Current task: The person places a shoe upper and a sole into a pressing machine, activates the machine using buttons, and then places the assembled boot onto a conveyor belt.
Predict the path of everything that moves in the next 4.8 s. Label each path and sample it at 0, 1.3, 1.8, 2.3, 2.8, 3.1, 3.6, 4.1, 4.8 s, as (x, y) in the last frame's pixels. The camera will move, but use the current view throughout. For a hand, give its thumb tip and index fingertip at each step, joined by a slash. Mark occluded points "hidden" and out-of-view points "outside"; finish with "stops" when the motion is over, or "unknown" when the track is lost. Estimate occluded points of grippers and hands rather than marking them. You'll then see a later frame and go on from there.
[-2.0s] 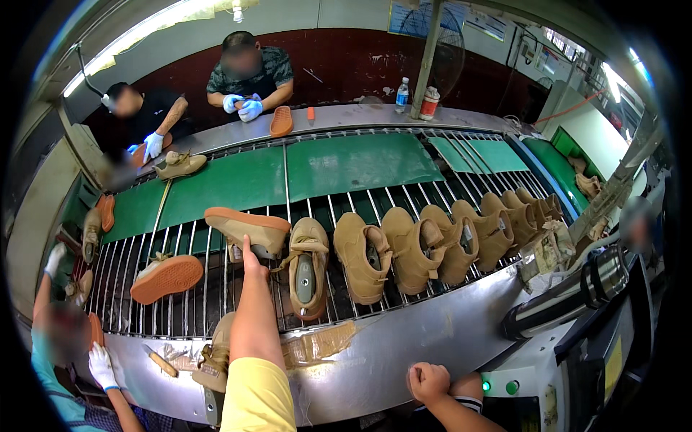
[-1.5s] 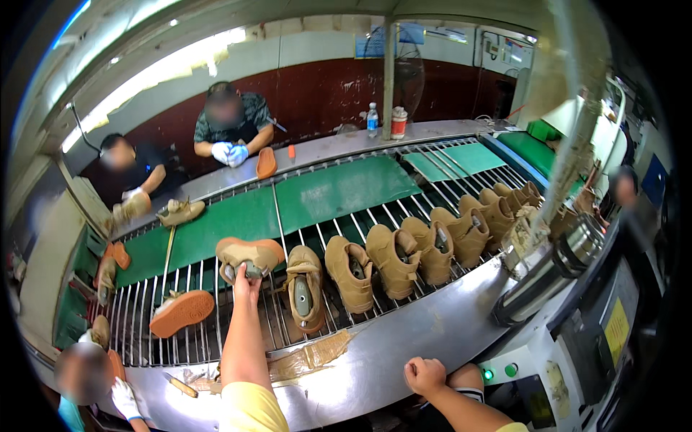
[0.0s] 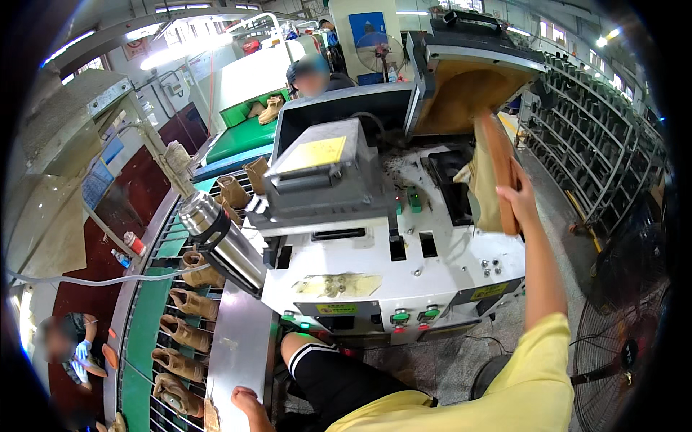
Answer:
tan sneaker with orange sole: (490, 175) (458, 183) stops
tan sneaker with orange sole: outside outside outside outside (186, 418) (181, 407) (184, 401) stops
tan sneaker with orange sole: hidden (328, 194) (338, 187) (362, 174) (377, 161) (395, 188) outside outside outside
left hand: (245, 392)/(245, 392) (406, 329)/(408, 328) outside outside (191, 421)/(180, 428) (193, 413)/(179, 421) outside outside outside
right hand: (499, 190)/(506, 162) (523, 297)/(513, 306) (307, 236)/(306, 217) (337, 181)/(350, 153) (358, 178)/(376, 152) (381, 222)/(386, 198) outside (249, 400)/(240, 391) (241, 384)/(237, 377)

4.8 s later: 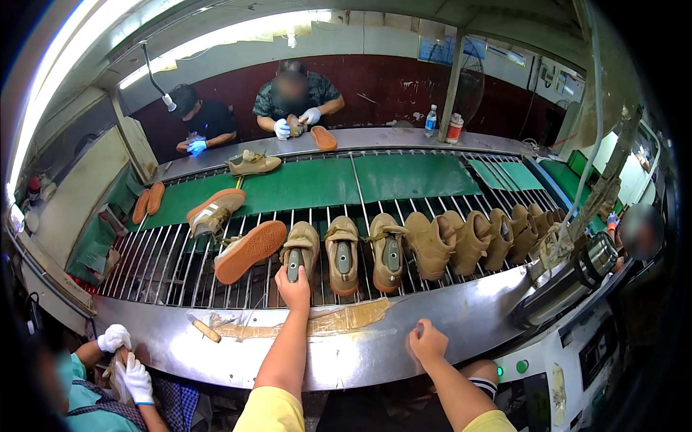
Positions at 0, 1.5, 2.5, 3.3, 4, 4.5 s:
tan sneaker with orange sole: (299, 254) (321, 257) stops
tan sneaker with orange sole: (250, 252) (307, 350) (615, 353) (597, 348) (597, 348) hidden
left hand: (298, 269)/(284, 266) (278, 380)/(317, 357) (359, 347)/(360, 351) (384, 348)/(386, 344) (425, 357)/(428, 360) (396, 367)/(398, 368)
right hand: (415, 331)/(420, 323) (387, 350)/(384, 333) (621, 339)/(634, 337) (590, 383)/(602, 379) unknown

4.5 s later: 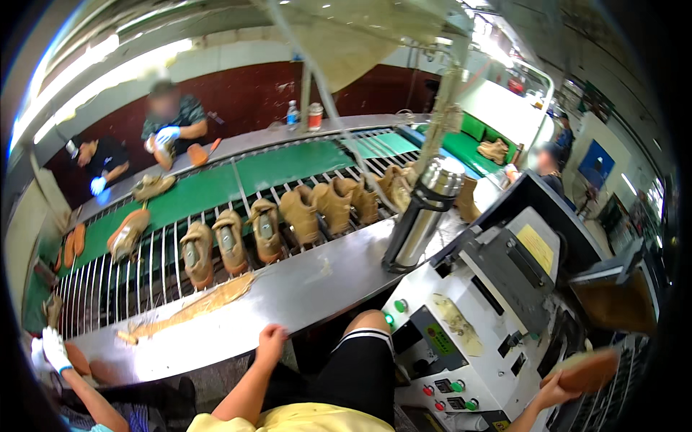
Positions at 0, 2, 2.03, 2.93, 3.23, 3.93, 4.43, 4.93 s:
tan sneaker with orange sole: (582, 373) (164, 271) (165, 270) (174, 256) stops
tan sneaker with orange sole: hidden (195, 196) (195, 196) (214, 199) (213, 189) (300, 278) (518, 380) (574, 342)
left hand: (281, 329)/(284, 330) (162, 279)/(154, 276) (165, 280)/(155, 275) (204, 213)/(195, 205) (206, 191)/(201, 190) (260, 312)/(267, 295) (353, 325)/(358, 327) (282, 303)/(283, 305)
right hand: (566, 369)/(581, 388) (268, 329)/(266, 324) (266, 324)/(264, 320) (253, 321)/(254, 318) (249, 322)/(254, 320) (295, 300)/(302, 279) (504, 403)/(514, 383) (573, 336)/(591, 332)

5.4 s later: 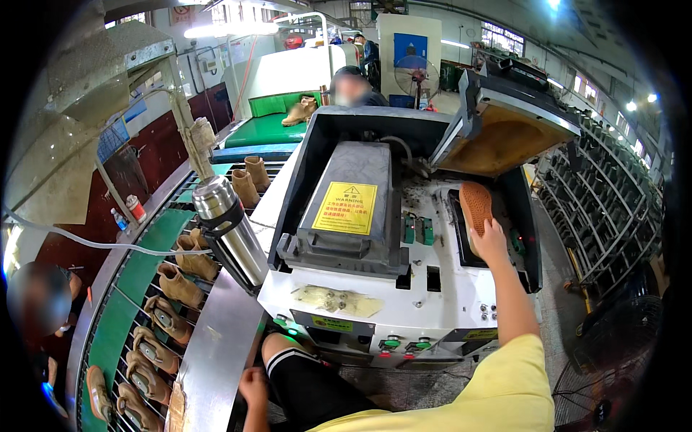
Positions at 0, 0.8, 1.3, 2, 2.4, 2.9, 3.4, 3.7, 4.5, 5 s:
tan sneaker with orange sole: hidden (343, 214) (362, 199) (324, 231) (295, 256) outside (136, 418) (134, 409) stops
tan sneaker with orange sole: (98, 393) (98, 393) (98, 393) (98, 393) (98, 393) (98, 393) (98, 393) (98, 393) (104, 390) (78, 395)
left hand: (258, 373)/(261, 374) (329, 363)/(331, 362) outside (207, 420)/(212, 422) (235, 407)/(225, 392) outside outside outside (108, 373)/(100, 366) unknown
right hand: (472, 233)/(485, 220) (413, 367)/(415, 361) (339, 183)/(346, 174) (321, 217)/(328, 206) (306, 286)/(289, 275) (204, 387)/(201, 384) (198, 356)/(197, 354) (196, 359)/(196, 358) (196, 367)/(195, 364) (191, 362)/(191, 360)

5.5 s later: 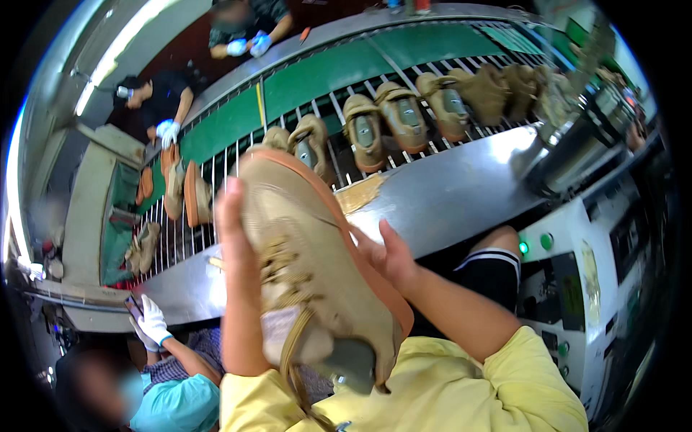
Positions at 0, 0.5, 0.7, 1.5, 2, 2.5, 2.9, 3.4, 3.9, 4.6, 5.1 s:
tan sneaker with orange sole: hidden hidden hidden hidden hidden hidden hidden hidden (640, 350) (513, 311) (277, 220)
tan sneaker with orange sole: (319, 275) (482, 313) (535, 316) (535, 312) hidden (654, 240) (660, 252) hidden hidden hidden hidden
left hand: (230, 184)/(248, 174) (459, 225)/(460, 225) (492, 290)/(491, 253) (483, 262)/(487, 260) (411, 216)/(407, 214) (406, 218)/(403, 219) (405, 216)/(402, 217) (525, 248)/(516, 237) (440, 245)/(448, 246) (535, 300)/(552, 280) (272, 245)/(271, 219)
right hand: (372, 226)/(339, 230) (495, 298)/(472, 298) (533, 297)/(513, 286) (539, 309)/(515, 292) (639, 295)/(640, 279) (641, 224)/(652, 227) (631, 233)/(639, 243) unknown

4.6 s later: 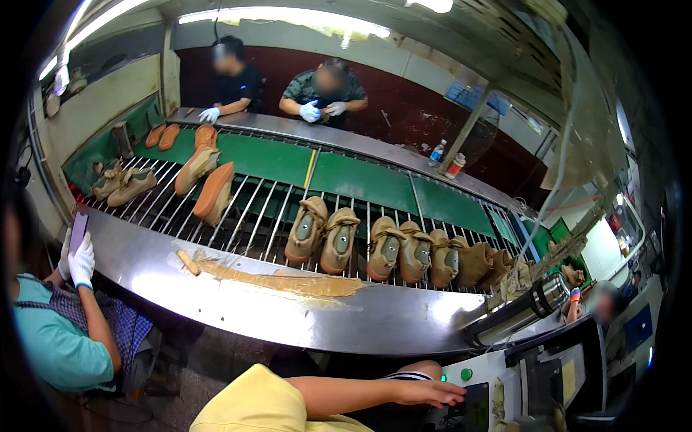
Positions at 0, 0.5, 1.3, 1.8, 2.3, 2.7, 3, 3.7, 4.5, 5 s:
tan sneaker with orange sole: (424, 403) (275, 258) (277, 220) stops
tan sneaker with orange sole: (215, 193) (215, 193) (215, 193) (218, 190) (261, 316) (433, 402) outside outside outside outside
left hand: (446, 397)/(461, 392) (260, 273)/(266, 255) (244, 205)/(231, 193) (214, 202)/(206, 181) (233, 331)/(265, 327) (378, 392)/(375, 393) (366, 339)/(361, 344) (350, 330)/(347, 333) outside outside
right hand: outside (434, 399)/(439, 392) (298, 327)/(302, 312) (295, 324)/(299, 308) (311, 333)/(314, 316) outside/(431, 404) outside outside unknown

